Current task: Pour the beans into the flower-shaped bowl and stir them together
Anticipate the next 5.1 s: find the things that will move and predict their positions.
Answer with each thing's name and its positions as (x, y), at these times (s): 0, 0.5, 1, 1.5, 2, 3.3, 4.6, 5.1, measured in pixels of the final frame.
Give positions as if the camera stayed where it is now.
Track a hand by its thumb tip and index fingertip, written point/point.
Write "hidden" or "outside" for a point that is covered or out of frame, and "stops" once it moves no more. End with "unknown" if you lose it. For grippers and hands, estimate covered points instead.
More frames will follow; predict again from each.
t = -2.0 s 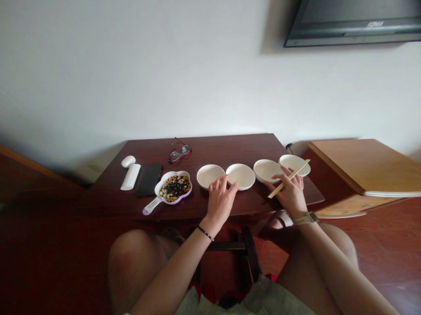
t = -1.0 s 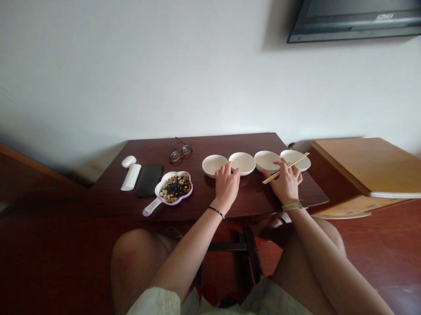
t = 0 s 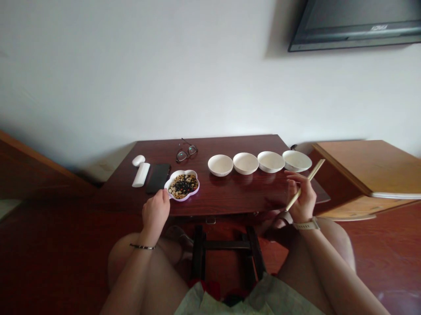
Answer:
purple flower-shaped bowl of beans: (182, 186) (205, 194) (228, 193) (234, 193) stops
pair of wooden chopsticks: (305, 186) (301, 188) (267, 173) (269, 173) (257, 178) (254, 182) (263, 182) (264, 176)
left hand: (165, 192)/(166, 199) (186, 195)/(187, 203) (210, 187)/(208, 197) (216, 184)/(212, 195) stops
right hand: (291, 182)/(288, 178) (302, 185)/(279, 178) (263, 161)/(261, 174) (264, 161)/(263, 175) (256, 167)/(253, 179) (250, 172)/(248, 184) (255, 175)/(258, 189) (255, 169)/(253, 179)

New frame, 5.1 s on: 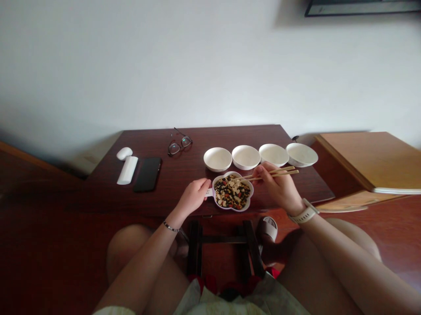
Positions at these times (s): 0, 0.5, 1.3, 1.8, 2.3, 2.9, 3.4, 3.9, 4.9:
pair of wooden chopsticks: (268, 175) (255, 179) (268, 174) (250, 186) (256, 174) (250, 182) (269, 173) (253, 183) (260, 179)
right hand: (257, 168)/(255, 178) (251, 168)/(247, 179) (262, 164)/(259, 177) (245, 176)/(243, 186) (249, 167)/(247, 177) (242, 177)/(242, 187) (263, 161)/(261, 177) (246, 174)/(243, 185) (250, 172)/(250, 184)

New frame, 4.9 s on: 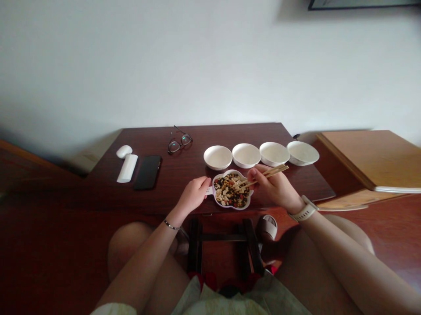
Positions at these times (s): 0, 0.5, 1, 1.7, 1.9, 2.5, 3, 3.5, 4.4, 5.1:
pair of wooden chopsticks: (262, 178) (256, 182) (266, 171) (257, 183) (263, 177) (254, 185) (257, 180) (260, 177) (249, 184) (255, 183)
right hand: (251, 170)/(251, 182) (245, 176)/(244, 186) (260, 163)/(256, 174) (247, 175)/(246, 187) (253, 169)/(252, 181) (245, 178)/(244, 191) (249, 173)/(248, 185) (253, 169)/(250, 181) (242, 178)/(238, 185) (249, 177)/(245, 185)

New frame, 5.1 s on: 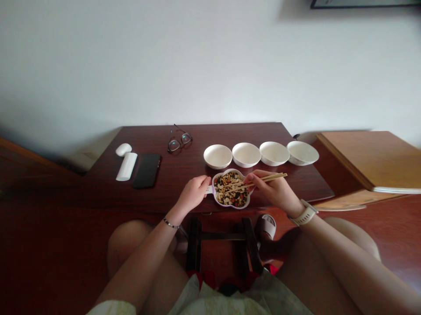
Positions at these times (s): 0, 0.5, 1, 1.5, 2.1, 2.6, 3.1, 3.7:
pair of wooden chopsticks: (255, 182) (266, 182) (281, 179) (281, 179) (259, 180) (264, 176) (258, 182) (269, 175)
right hand: (249, 176)/(245, 184) (258, 176)/(254, 185) (275, 171)/(268, 180) (276, 168)/(270, 180) (253, 173)/(247, 180) (257, 170)/(252, 179) (251, 179)/(245, 185) (262, 168)/(259, 180)

